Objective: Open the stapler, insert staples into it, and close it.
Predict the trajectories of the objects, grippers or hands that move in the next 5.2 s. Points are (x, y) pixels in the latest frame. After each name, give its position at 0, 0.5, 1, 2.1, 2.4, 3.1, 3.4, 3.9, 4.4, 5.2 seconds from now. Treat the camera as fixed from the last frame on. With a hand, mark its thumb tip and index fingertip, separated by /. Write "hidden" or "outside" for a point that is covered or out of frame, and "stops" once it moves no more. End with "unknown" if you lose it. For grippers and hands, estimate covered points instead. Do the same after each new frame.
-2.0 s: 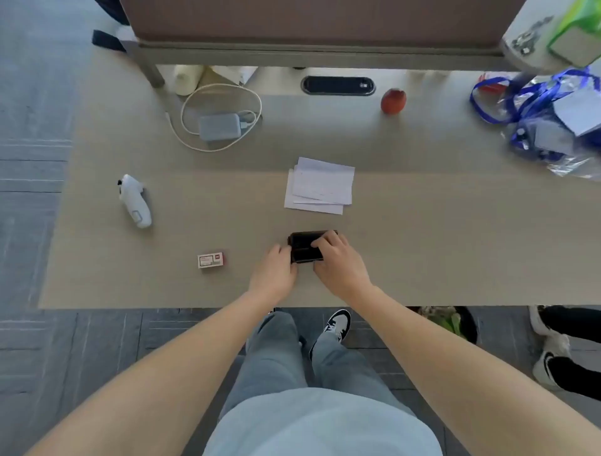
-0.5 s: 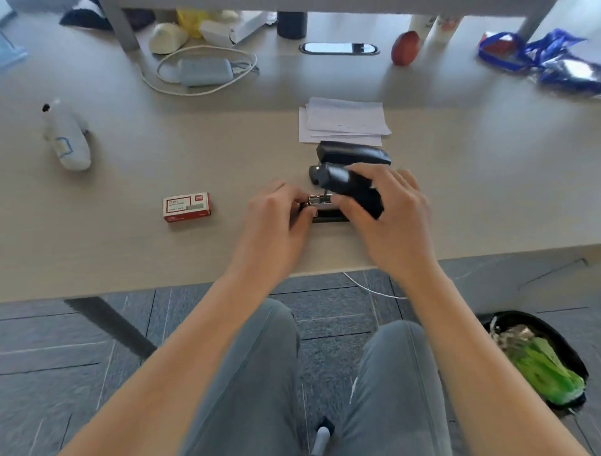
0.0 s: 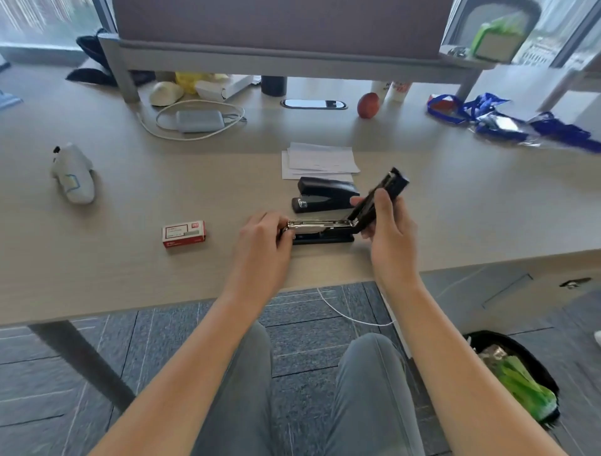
black stapler: (333, 226) (338, 227) (356, 225) (356, 225) (356, 225) (356, 225) (356, 225) (356, 225) (324, 231) (322, 230)
red and white staple box: (183, 234) (183, 234) (185, 230) (221, 236) (227, 237) (227, 237) (231, 236) (198, 239) stops
small strip of staples: hidden hidden hidden hidden hidden hidden (218, 213) (285, 204) (345, 202) (341, 220)
left hand: (288, 229)/(289, 230) (285, 229)/(284, 224) (195, 243)/(198, 246) (197, 242)/(194, 214) (198, 242)/(200, 223) (197, 241)/(200, 223) (197, 241)/(196, 215) (238, 238)/(234, 206) (297, 234)/(289, 209) (294, 237)/(290, 210)
right hand: (380, 195)/(366, 198) (373, 216)/(364, 239) (247, 232)/(249, 224) (218, 241)/(208, 215) (227, 242)/(222, 232) (212, 228)/(220, 228) (221, 211)/(223, 212) (289, 195)/(290, 191) (345, 206)/(350, 197) (351, 222)/(339, 216)

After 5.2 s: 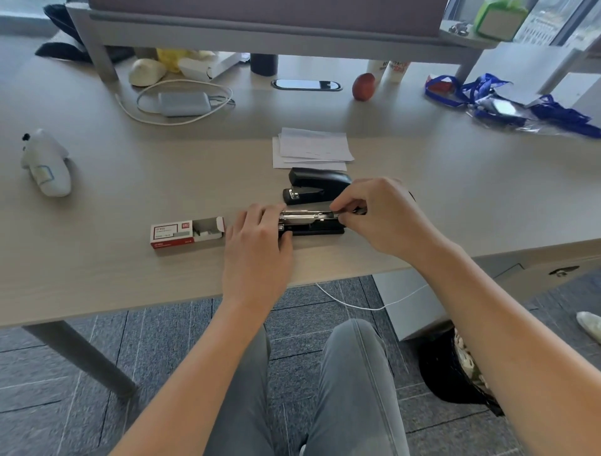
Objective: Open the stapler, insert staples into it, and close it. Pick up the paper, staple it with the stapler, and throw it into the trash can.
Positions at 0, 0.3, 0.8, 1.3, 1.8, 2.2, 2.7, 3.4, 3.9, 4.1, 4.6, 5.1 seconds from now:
black stapler: (315, 222) (315, 223) (313, 225) (314, 227) (307, 228) (304, 229) (291, 230) (331, 226) (320, 221) (309, 221) (299, 227) (376, 202)
small strip of staples: (333, 213) (334, 213) (333, 214) (332, 213) (320, 214) hidden hidden hidden hidden hidden hidden hidden
left hand: (285, 232)/(280, 203) (285, 233)/(279, 205) (284, 232)/(279, 204) (284, 231)/(279, 204) (283, 231)/(278, 202) (273, 229)/(271, 208) (270, 233)/(275, 211) (279, 233)/(285, 202) (275, 236)/(271, 185) (276, 239)/(265, 174) (278, 239)/(281, 183) (330, 152)/(331, 141)
right hand: (344, 216)/(332, 209) (346, 215)/(330, 211) (346, 215)/(331, 210) (346, 211)/(326, 207) (338, 216)/(314, 210) (342, 217)/(327, 212) (316, 222)/(288, 211) (376, 224)/(376, 222) (335, 201)/(339, 183) (315, 229)/(310, 198) (316, 225)/(314, 202) (372, 222)/(377, 212)

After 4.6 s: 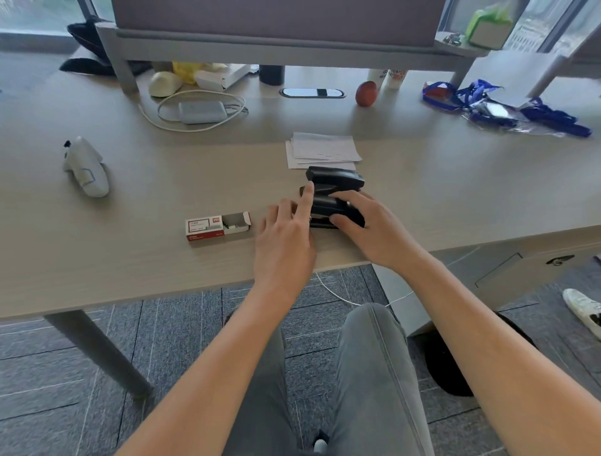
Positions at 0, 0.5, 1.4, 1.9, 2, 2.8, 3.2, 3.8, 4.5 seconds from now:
black stapler: (331, 211) (366, 212) (375, 182) (395, 196) (399, 202) (400, 213) (399, 211) (391, 218) (336, 223)
white sheet of paper: (325, 148) (325, 148) (336, 149) (362, 108) (367, 116) (375, 147) (376, 143) (367, 156) (334, 136)
left hand: (299, 231)/(303, 180) (345, 151)/(344, 142) (307, 142)/(315, 143) (337, 112)/(338, 108) (344, 121)/(346, 114) (352, 137)/(359, 133) (356, 144)/(358, 136) (347, 170)/(352, 162) (310, 159)/(318, 148)
right hand: (334, 217)/(330, 197) (384, 214)/(388, 205) (382, 141)/(387, 167) (410, 139)/(389, 154) (415, 144)/(393, 157) (416, 155)/(393, 178) (415, 155)/(393, 176) (406, 165)/(389, 191) (354, 218)/(346, 205)

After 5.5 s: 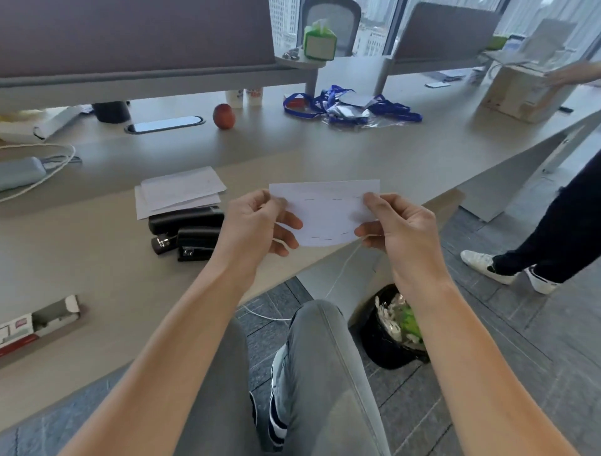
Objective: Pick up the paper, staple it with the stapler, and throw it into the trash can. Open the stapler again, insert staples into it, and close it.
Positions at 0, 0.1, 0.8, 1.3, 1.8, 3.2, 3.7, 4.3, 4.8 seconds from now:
black stapler: (199, 244) (199, 244) (199, 244) (199, 244) (199, 244) (199, 244) (227, 244) (212, 232) (202, 220)
black stapler: (183, 224) (183, 224) (183, 224) (183, 224) (183, 224) (183, 224) (174, 215) (255, 204) (243, 234)
white sheet of paper: (325, 212) (346, 217) (487, 288) (462, 309) (428, 311) hidden hidden hidden hidden
left hand: (282, 205)/(293, 207) (302, 209)/(313, 213) (443, 280)/(449, 268) (438, 302)/(426, 295) (407, 328)/(389, 319) (264, 248)/(247, 224) (200, 248)/(188, 233) (174, 238)/(174, 223) (180, 245)/(177, 220)
right hand: (369, 195)/(363, 202) (391, 203)/(384, 210) (513, 310)/(543, 291) (486, 333)/(490, 336) (436, 325)/(441, 327) (262, 213)/(259, 214) (197, 218)/(177, 206) (270, 210)/(263, 196) (261, 238)/(247, 225)

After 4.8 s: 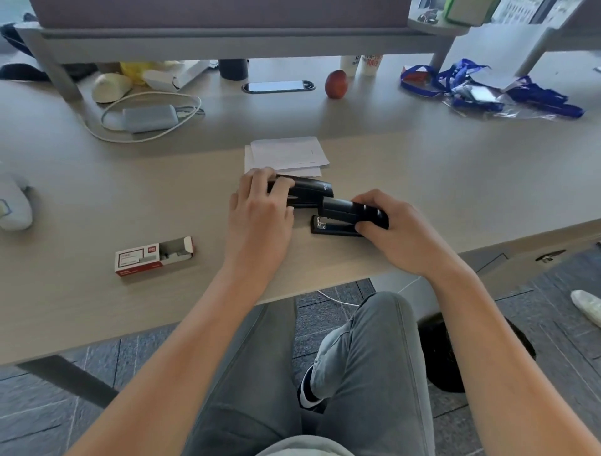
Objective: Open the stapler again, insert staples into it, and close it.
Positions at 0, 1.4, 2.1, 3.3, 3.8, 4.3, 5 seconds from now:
black stapler: (302, 192) (282, 196) stops
black stapler: (348, 217) (236, 261) (251, 273) (178, 274) stops
red and white staple box: (152, 257) (152, 257) (152, 257) (171, 251) (176, 249) (182, 248) (161, 251)
small strip of staples: hidden hidden hidden hidden hidden (170, 236) (229, 211)
left hand: (283, 213)/(284, 188) (239, 282)/(220, 253) (244, 281)/(217, 244) (153, 282)/(141, 242) (154, 282)/(141, 243) (152, 282)/(139, 243) (209, 277)/(188, 228)
right hand: (361, 225)/(351, 208) (279, 220)/(286, 204) (311, 231)/(303, 254) (175, 243)/(179, 244) (179, 246)/(176, 248) (169, 227)/(171, 230) (236, 211)/(233, 205)

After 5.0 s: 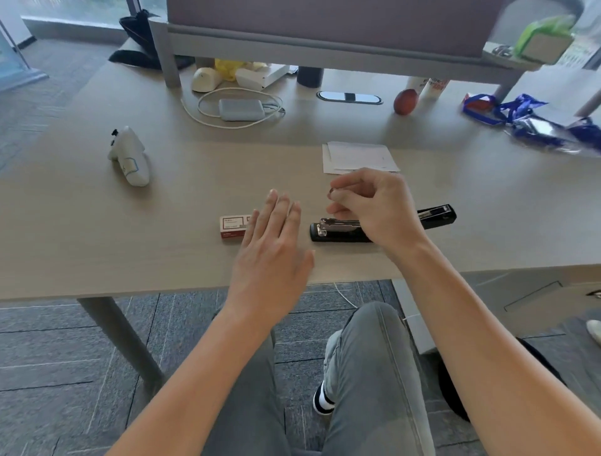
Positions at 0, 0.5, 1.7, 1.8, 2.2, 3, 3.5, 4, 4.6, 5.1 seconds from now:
black stapler: (362, 228) (400, 229) (390, 226) (389, 227) (388, 227) (383, 232) (378, 236) stops
small strip of staples: (331, 194) (385, 221) (377, 223) (377, 223) (372, 222) (374, 223) (378, 224) (379, 224) (374, 220) (376, 219)
left hand: (305, 249)/(293, 204) (357, 254)/(332, 210) (354, 256)/(330, 213) stops
right hand: (337, 195)/(335, 189) (391, 222)/(382, 211) (385, 223)/(373, 219) (387, 224)/(372, 220) (376, 214)/(388, 224) (376, 220)/(383, 220) (383, 219)/(390, 224) (381, 220)/(400, 219) (375, 214)/(399, 217) (377, 216)/(394, 220)

